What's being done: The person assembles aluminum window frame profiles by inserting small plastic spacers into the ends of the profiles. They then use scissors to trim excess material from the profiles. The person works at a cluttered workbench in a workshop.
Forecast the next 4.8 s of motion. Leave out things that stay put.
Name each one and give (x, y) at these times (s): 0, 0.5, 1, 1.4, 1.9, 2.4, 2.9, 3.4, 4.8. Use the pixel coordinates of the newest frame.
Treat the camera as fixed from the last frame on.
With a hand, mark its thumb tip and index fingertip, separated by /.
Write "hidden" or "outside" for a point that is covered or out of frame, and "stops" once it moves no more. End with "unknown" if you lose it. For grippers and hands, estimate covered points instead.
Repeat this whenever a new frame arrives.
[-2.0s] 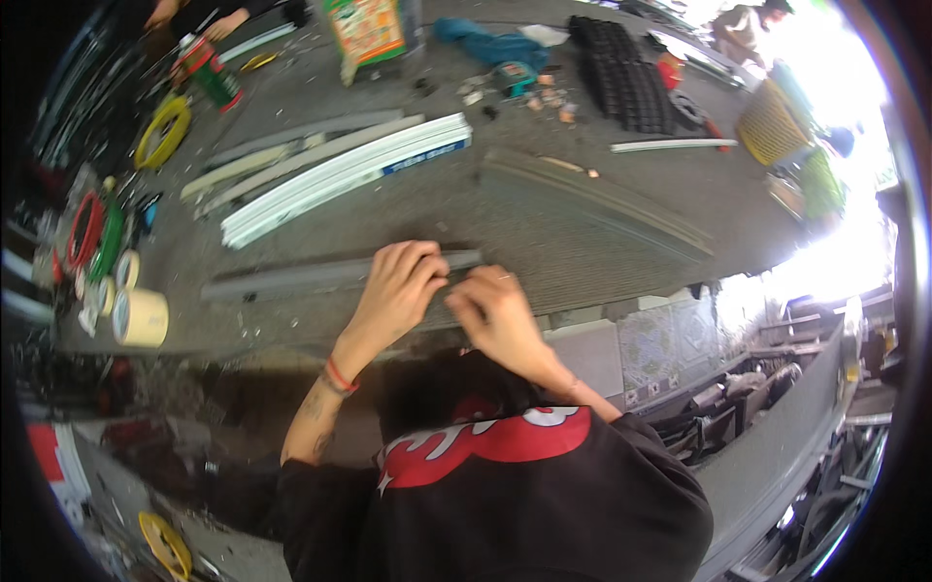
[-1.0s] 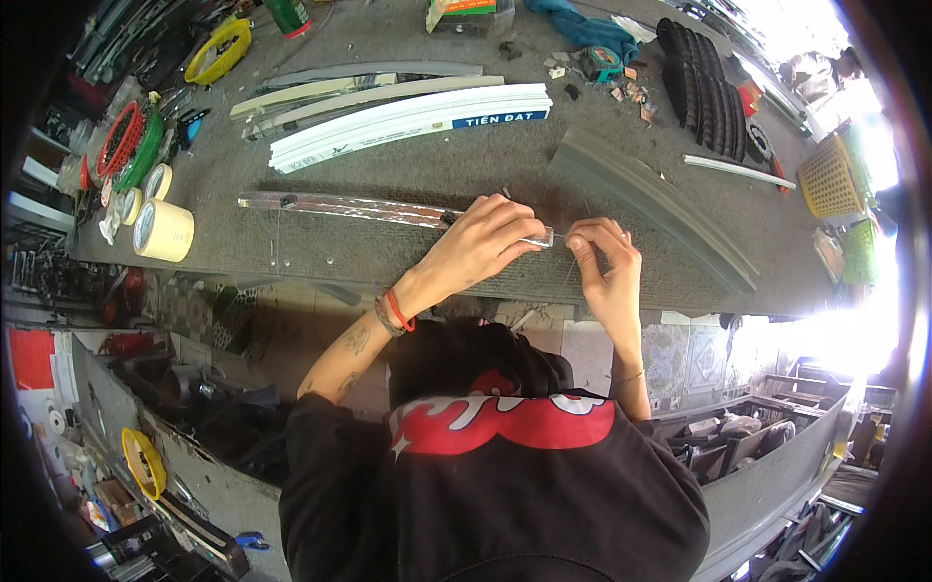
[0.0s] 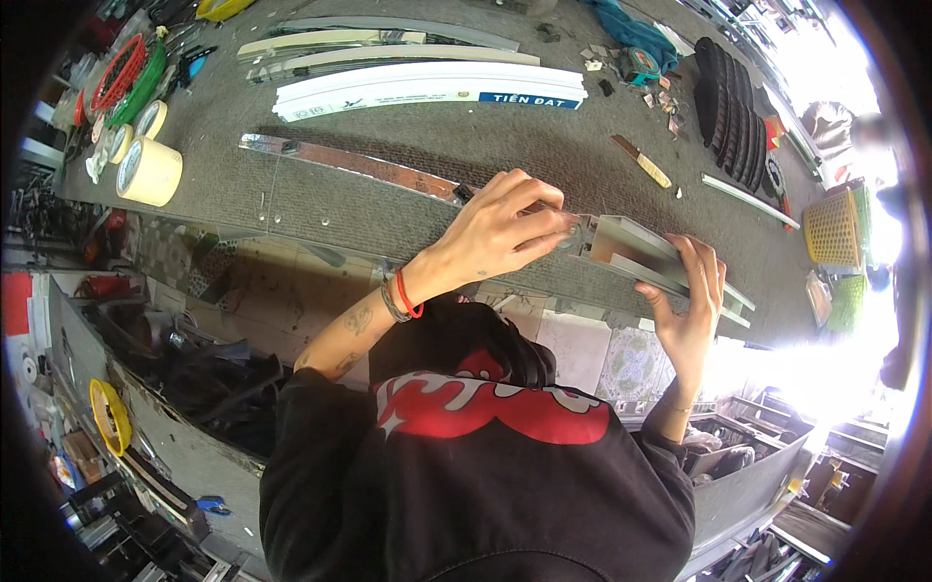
folded pleated mesh screen with grey and copper edge strips: (411, 178) (404, 177) (401, 175) (399, 173) (396, 175) (392, 169) (371, 182) (367, 178) (414, 180)
grey aluminum channel profile: (673, 268) (671, 261) (671, 259) (668, 258) (658, 256) (647, 254) (626, 243) (640, 247) (698, 248)
left hand: (553, 240)/(558, 226) (557, 242)/(557, 234) (554, 236)/(555, 235) (549, 239)/(551, 238) (544, 245)/(554, 223) (513, 227)/(519, 190) (481, 230)/(484, 196) (470, 215)/(487, 182) (555, 227)/(584, 200)
right hand: (639, 286)/(668, 238) (635, 281)/(664, 232) (636, 279)/(661, 231) (631, 279)/(656, 227) (619, 271)/(641, 220) (607, 267)/(625, 217) (579, 261)/(602, 206) (602, 263)/(621, 209) (608, 222)/(586, 231)

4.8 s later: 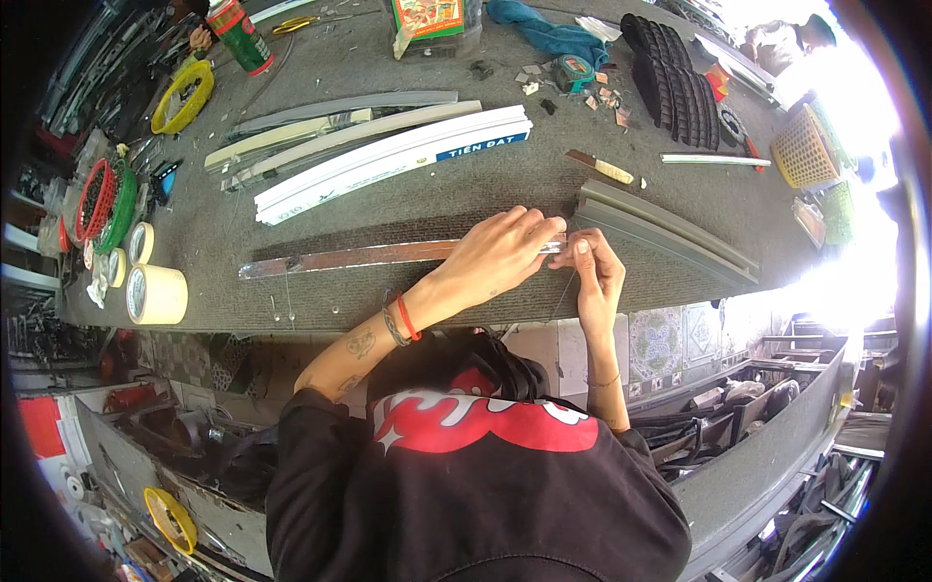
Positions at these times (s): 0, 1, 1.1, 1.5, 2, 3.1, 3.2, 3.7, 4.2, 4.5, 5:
left hand: (536, 257)/(555, 227) (545, 263)/(564, 242) (547, 262)/(565, 242) (551, 262)/(564, 245) (549, 263)/(555, 252) (547, 261)/(564, 249) stops
right hand: (581, 240)/(565, 252) (624, 243)/(656, 197) (634, 259)/(666, 210) (609, 275)/(636, 223) (608, 277)/(635, 222) (602, 286)/(639, 226) (603, 286)/(639, 226) (602, 282)/(639, 225) (603, 283)/(639, 224) (602, 283)/(639, 223) (612, 280)/(639, 223)

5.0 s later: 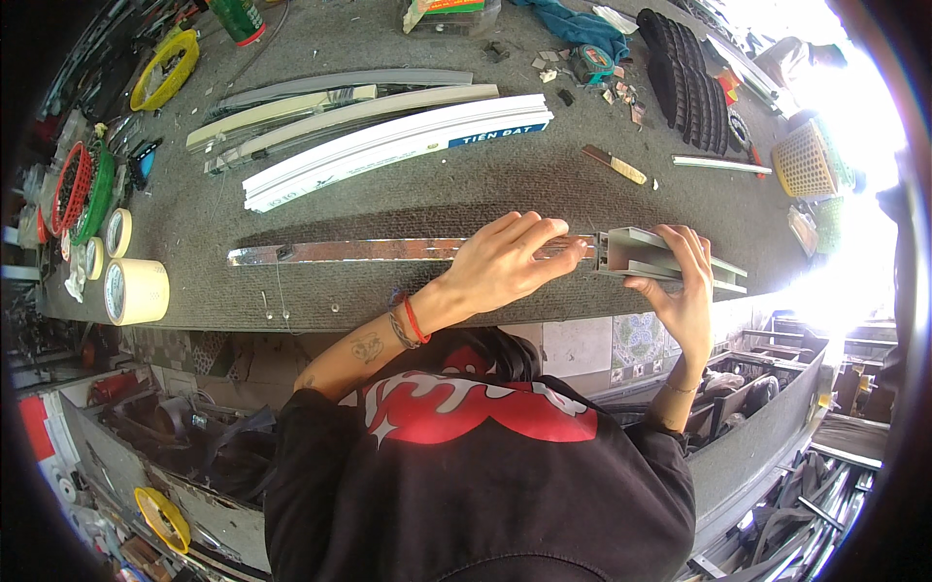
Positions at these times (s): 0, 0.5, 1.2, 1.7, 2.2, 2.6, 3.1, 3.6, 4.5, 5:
folded pleated mesh screen with grey and copper edge strips: (409, 249) (409, 249) (403, 249) (402, 251) (400, 250) (398, 245) (386, 250) stops
grey aluminum channel profile: (679, 259) (677, 259) (669, 254) (668, 250) (667, 250) (657, 252) (645, 258) (628, 264) (605, 264) (603, 262)
left hand: (564, 260)/(580, 250) (563, 266)/(578, 256) (551, 264)/(563, 262) (561, 266)/(576, 258) (561, 257)/(562, 253) (547, 270)/(549, 260) (503, 270)/(500, 242) (463, 276)/(460, 245) (473, 276)/(475, 254) (470, 267)/(475, 246)
right hand: (624, 284)/(656, 229) (618, 286)/(654, 228) (611, 288)/(641, 224) (611, 286)/(638, 215) (609, 279)/(632, 216) (597, 282)/(617, 220) (580, 283)/(597, 223) (559, 288)/(573, 232) (524, 291)/(543, 235) (524, 281)/(538, 232)

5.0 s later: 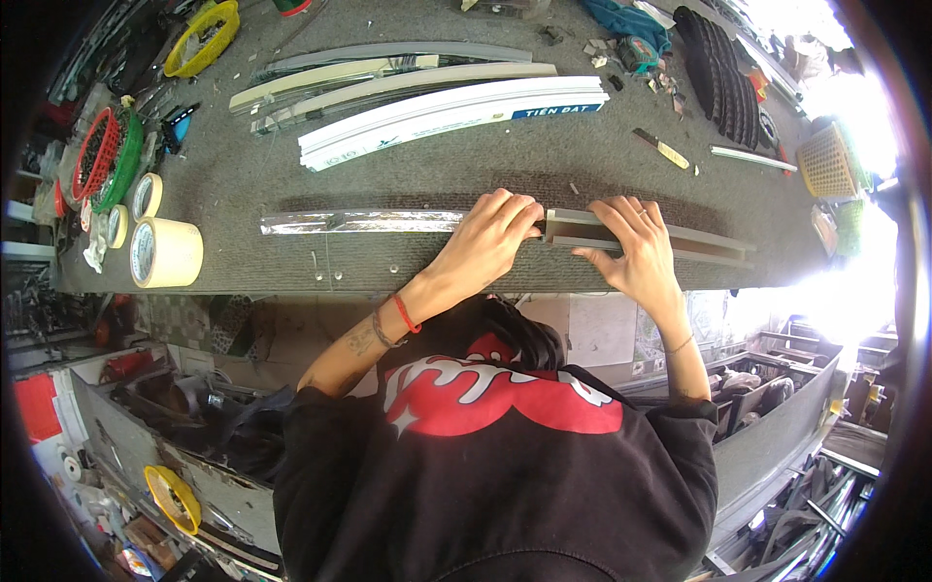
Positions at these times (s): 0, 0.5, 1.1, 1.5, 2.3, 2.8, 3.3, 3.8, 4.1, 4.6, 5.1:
folded pleated mesh screen with grey and copper edge strips: (444, 221) (442, 220) (455, 219) (434, 222) (361, 230) (367, 224) (370, 223) (369, 224) (369, 224) (368, 225) (371, 208)
grey aluminum channel profile: (655, 236) (654, 232) (636, 225) (607, 219) (502, 215) (499, 215) (501, 213) (503, 213) (499, 211) (498, 209) (506, 206)
left hand: (528, 236)/(535, 215) (533, 238)/(530, 217) (461, 243)/(452, 208) (282, 209)/(282, 160) (368, 242)/(360, 214) (374, 231)/(369, 217) (375, 231)/(371, 215) (371, 230)/(370, 215) (375, 228)/(368, 214) (375, 235)/(369, 220) (365, 229)/(357, 218)
right hand: (579, 253)/(595, 204) (574, 255)/(597, 201) (554, 249)/(569, 193) (523, 245)/(537, 188) (415, 245)/(420, 187) (417, 247)/(426, 188) (419, 249)/(427, 190) (420, 248)/(428, 189) (419, 245)/(426, 188) (419, 244)/(425, 184) (406, 246)/(414, 189)

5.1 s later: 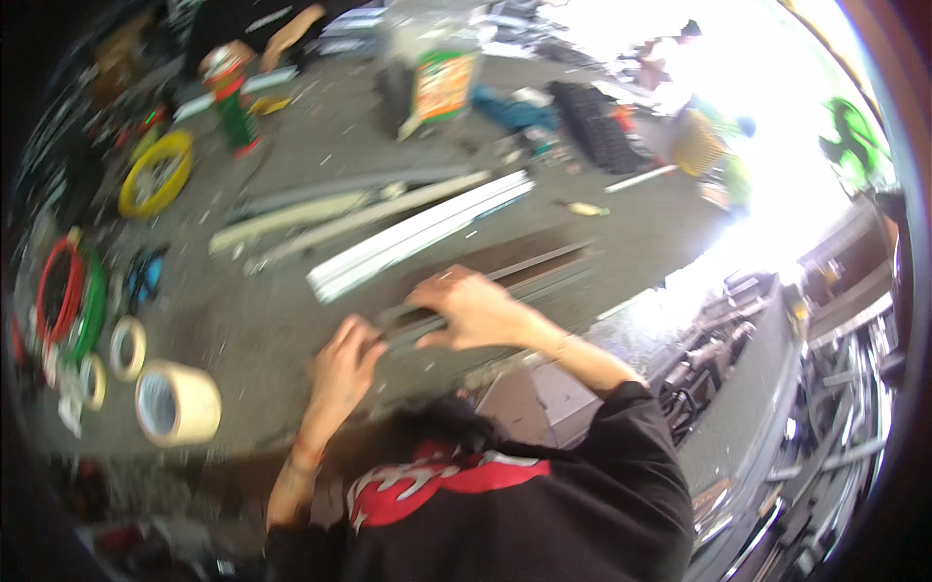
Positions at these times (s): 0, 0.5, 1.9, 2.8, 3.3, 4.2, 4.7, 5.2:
folded pleated mesh screen with grey and copper edge strips: (382, 326) (352, 351) (425, 311) (432, 329) (440, 323) (408, 336) (428, 315) (432, 312)
grey aluminum channel profile: (492, 291) (486, 301) (424, 325) (445, 360) (455, 356) (459, 362) (447, 349) (438, 345)
white aluminum profile with blue label: (422, 233) (422, 233) (422, 233) (422, 233) (422, 233) (422, 233) (423, 229) (524, 221)
left hand: (382, 346)/(371, 338) (255, 308)/(313, 294) (236, 324)/(299, 292) (427, 411)/(412, 351) (456, 385)/(446, 330) (453, 377)/(470, 334) (451, 375)/(440, 312) (449, 341)/(433, 299)
right hand: (424, 348)/(415, 301) (421, 349)/(412, 304) (345, 379)/(334, 336) (537, 312)/(545, 281) (566, 274)/(573, 294) (498, 312)/(495, 311) (459, 243)/(443, 211) (555, 231)/(551, 199)

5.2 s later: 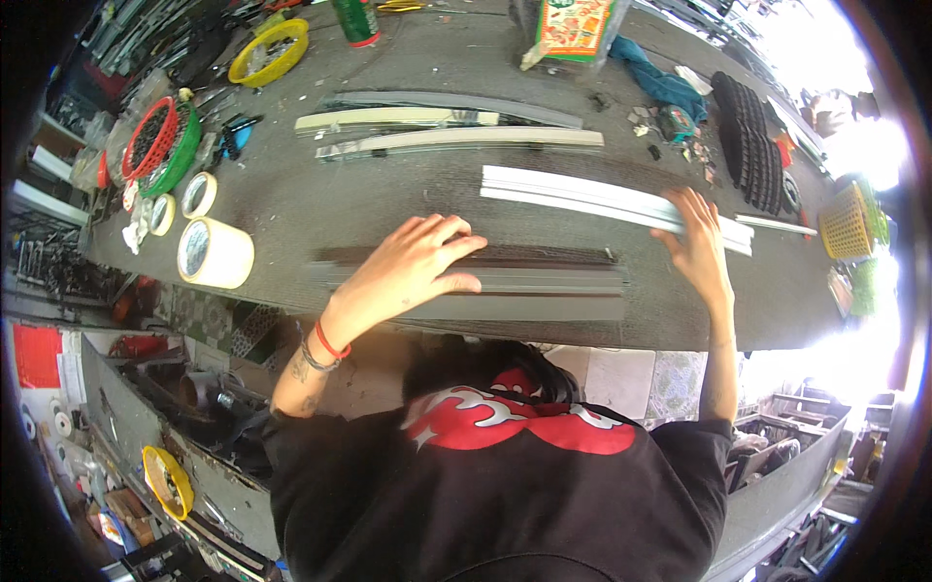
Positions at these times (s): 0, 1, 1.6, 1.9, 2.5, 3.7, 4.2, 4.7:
white aluminum profile with blue label: (626, 204) (725, 270) (731, 280) (730, 280) (740, 271) (719, 266) stops
left hand: (476, 293)/(482, 244) (592, 260)/(583, 257) (596, 261)/(582, 258) (589, 263)/(584, 259) (600, 244)/(601, 227) (611, 264)/(632, 248) (618, 269)/(628, 254) (623, 268)/(630, 254)
right hand: (656, 231)/(666, 193) (708, 276)/(720, 247) (671, 283)/(686, 240) (670, 276)/(686, 242) (699, 258)/(708, 229) (656, 278)/(664, 230) (659, 277)/(663, 233) (666, 274)/(669, 228)

